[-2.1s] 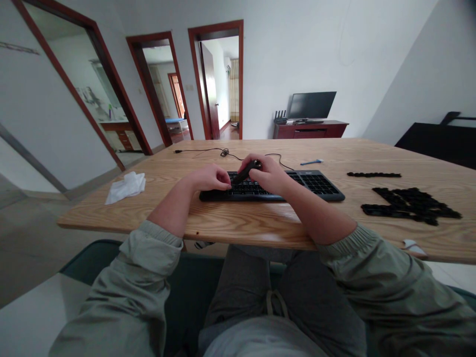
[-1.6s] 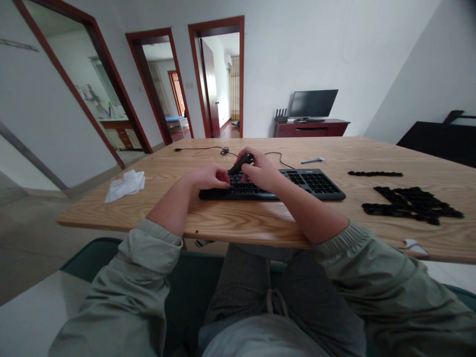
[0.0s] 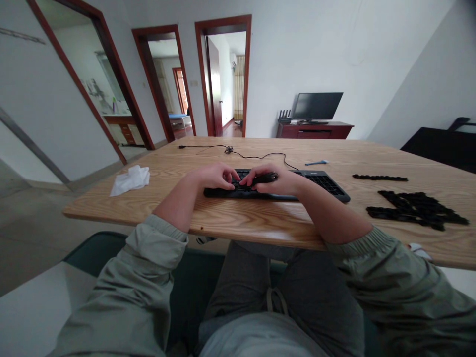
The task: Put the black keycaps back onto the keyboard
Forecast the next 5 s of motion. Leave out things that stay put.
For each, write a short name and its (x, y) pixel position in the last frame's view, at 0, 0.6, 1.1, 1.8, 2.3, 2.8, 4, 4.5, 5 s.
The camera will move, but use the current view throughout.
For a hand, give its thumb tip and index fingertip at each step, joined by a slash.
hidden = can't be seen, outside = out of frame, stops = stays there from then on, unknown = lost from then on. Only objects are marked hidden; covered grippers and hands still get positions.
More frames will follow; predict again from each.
black keycap puller tool: (261, 178) (255, 186) (257, 187) (261, 182) (255, 169) (257, 166) (245, 159) (241, 158) (242, 163)
left hand: (233, 190)/(238, 184) (231, 190)/(230, 188) (231, 191)/(231, 190) (239, 188)/(243, 182) (234, 181)/(236, 180) (237, 187)/(238, 186) (239, 187)/(239, 184) (239, 179)/(237, 182) (236, 173)/(238, 174)
right hand: (258, 191)/(247, 188) (248, 193)/(238, 171) (240, 190)/(243, 186) (247, 191)/(244, 184) (246, 183)/(246, 179) (241, 176)/(244, 176) (251, 165)/(250, 165) (250, 185)/(248, 184) (242, 193)/(234, 184)

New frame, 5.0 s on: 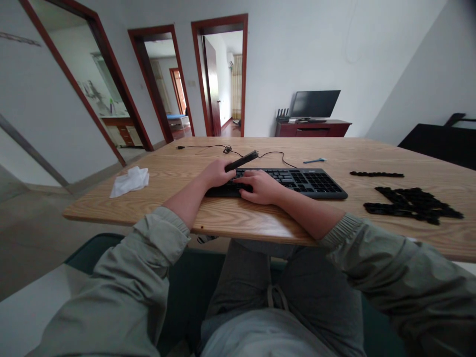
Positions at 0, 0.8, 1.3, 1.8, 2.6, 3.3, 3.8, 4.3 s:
black keycap puller tool: (241, 162) (238, 158) (237, 158) (234, 152) (199, 132) (207, 134) (209, 136) (213, 137)
black keycap: hidden hidden hidden hidden (260, 184) (349, 170) (349, 171) (353, 170)
left hand: (235, 172)/(237, 173) (234, 169)/(234, 171) (235, 168)/(234, 170) (231, 161)/(230, 165) (208, 143)/(208, 152) (213, 147)/(212, 153) (214, 147)/(212, 154) (218, 151)/(216, 155)
right hand: (242, 191)/(233, 183) (241, 189)/(232, 183) (241, 189)/(232, 183) (241, 188)/(232, 178) (256, 187)/(250, 186) (343, 174)/(341, 171) (348, 173)/(343, 172) (342, 158)/(340, 156)

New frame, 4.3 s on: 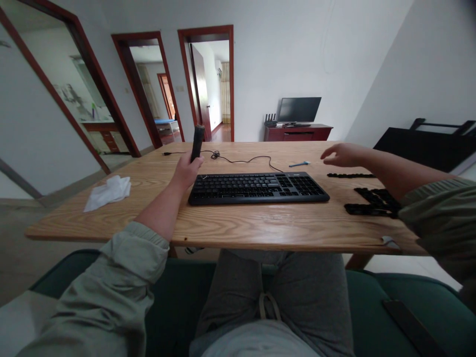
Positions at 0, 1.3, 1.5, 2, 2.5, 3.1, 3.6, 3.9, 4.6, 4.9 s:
black keycap puller tool: (197, 145) (226, 175) (230, 174) (230, 174) (232, 175) (236, 168) (236, 167) (236, 168) (237, 165) (239, 166)
left hand: (203, 159)/(201, 162) (219, 189)/(220, 184) (218, 191)/(221, 178) (216, 191)/(212, 184) (216, 190)/(216, 189) (216, 182)/(217, 176) (216, 181)/(215, 178) (216, 178)/(213, 174) (223, 179)/(223, 175) (220, 184)/(223, 185)
right hand: (323, 163)/(321, 161) (226, 174)/(233, 179) (230, 168)/(247, 180) (231, 166)/(250, 178) (234, 162)/(253, 176) (243, 154)/(243, 168) (244, 153)/(243, 168) (245, 152)/(244, 169) (247, 150)/(241, 158) (222, 178)/(223, 177)

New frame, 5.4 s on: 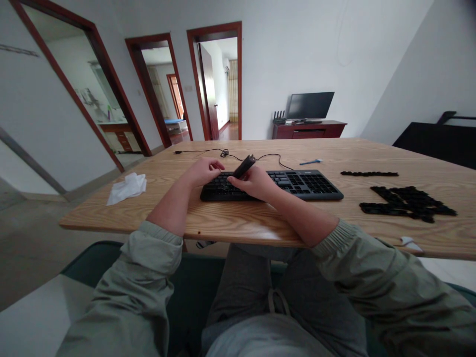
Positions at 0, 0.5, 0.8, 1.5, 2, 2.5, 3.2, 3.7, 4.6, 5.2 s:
black keycap puller tool: (243, 168) (241, 173) (240, 170) (246, 176) (250, 169) (254, 177) (241, 166) (228, 159) (226, 163) (223, 161)
left hand: (219, 172)/(224, 172) (223, 174)/(226, 173) (222, 172)/(226, 170) (230, 184)/(233, 179) (236, 189)/(238, 186) (235, 190)/(239, 187) (240, 183)/(239, 177) (234, 173)/(231, 171) (233, 164)/(229, 166) (230, 163)/(227, 166)
right hand: (229, 179)/(232, 183) (227, 183)/(230, 185) (226, 180)/(231, 183) (236, 187)/(232, 184) (239, 179)/(241, 176) (244, 184)/(244, 181) (245, 182)/(246, 176) (245, 189)/(245, 187) (230, 203)/(224, 188) (231, 203)/(224, 188)

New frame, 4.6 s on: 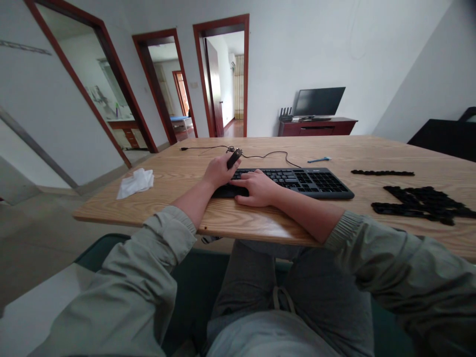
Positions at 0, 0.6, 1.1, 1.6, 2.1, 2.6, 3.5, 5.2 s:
black keycap puller tool: (233, 160) (230, 158) (220, 152) (191, 141) (218, 147) (221, 147) (253, 137) (237, 138)
black keycap: hidden hidden hidden hidden hidden hidden (266, 151) (351, 171)
left hand: (240, 161)/(236, 163) (237, 159)/(233, 162) (226, 150)/(224, 155) (204, 140)/(204, 150) (218, 158)/(217, 156) (220, 151)/(218, 151) (273, 146)/(264, 151) (246, 141)/(242, 146)
right hand: (236, 199)/(230, 184) (237, 199)/(230, 184) (237, 198)/(230, 183) (238, 196)/(233, 186) (279, 225)/(271, 226) (294, 214)/(292, 219) (269, 154)/(263, 149) (353, 162)/(348, 160)

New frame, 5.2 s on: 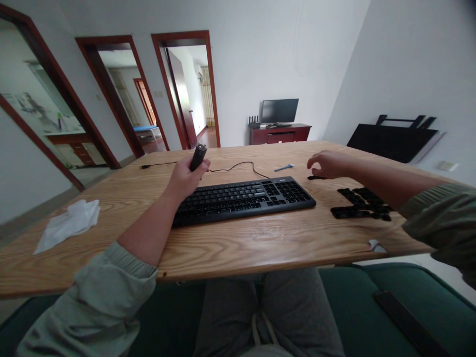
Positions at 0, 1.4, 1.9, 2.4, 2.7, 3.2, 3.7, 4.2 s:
black keycap puller tool: (197, 159) (164, 167) (170, 168) (173, 169) (174, 170) (175, 168) (181, 173) (189, 175)
left hand: (208, 161)/(205, 166) (174, 169)/(174, 175) (179, 170)/(178, 177) (182, 171)/(181, 178) (183, 171)/(182, 177) (183, 169)/(187, 177) (192, 175)/(193, 182) (202, 187)/(199, 184)
right hand: (311, 169)/(307, 168) (259, 293)/(254, 297) (254, 302)/(252, 304) unknown

